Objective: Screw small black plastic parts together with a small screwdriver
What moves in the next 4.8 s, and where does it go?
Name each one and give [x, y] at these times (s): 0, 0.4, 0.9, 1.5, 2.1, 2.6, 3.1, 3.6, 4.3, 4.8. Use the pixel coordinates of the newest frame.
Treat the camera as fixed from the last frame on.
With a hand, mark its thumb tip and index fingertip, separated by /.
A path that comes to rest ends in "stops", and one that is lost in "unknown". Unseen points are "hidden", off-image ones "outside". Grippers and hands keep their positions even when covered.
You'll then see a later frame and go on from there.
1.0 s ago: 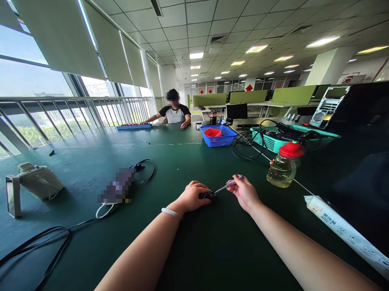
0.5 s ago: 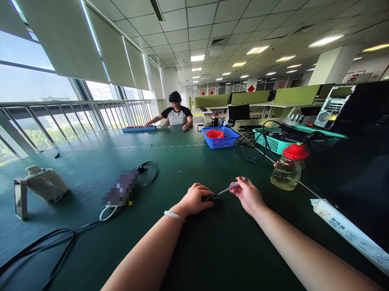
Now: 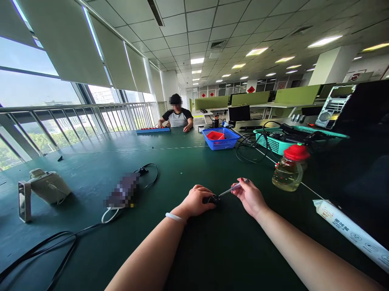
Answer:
small screwdriver with clear handle: [233, 189] [232, 189] [228, 196] [229, 192] [226, 191] [226, 190] [223, 193] [220, 199] [219, 192] [225, 190]
right hand: [236, 175]/[239, 179] [237, 176]/[239, 180] [229, 181]/[229, 183] [227, 188]/[228, 182] [221, 191]/[221, 186] [222, 190]/[224, 176] [223, 194]/[216, 181] [219, 199]/[214, 194] [220, 194]/[213, 184] [226, 192]/[224, 181]

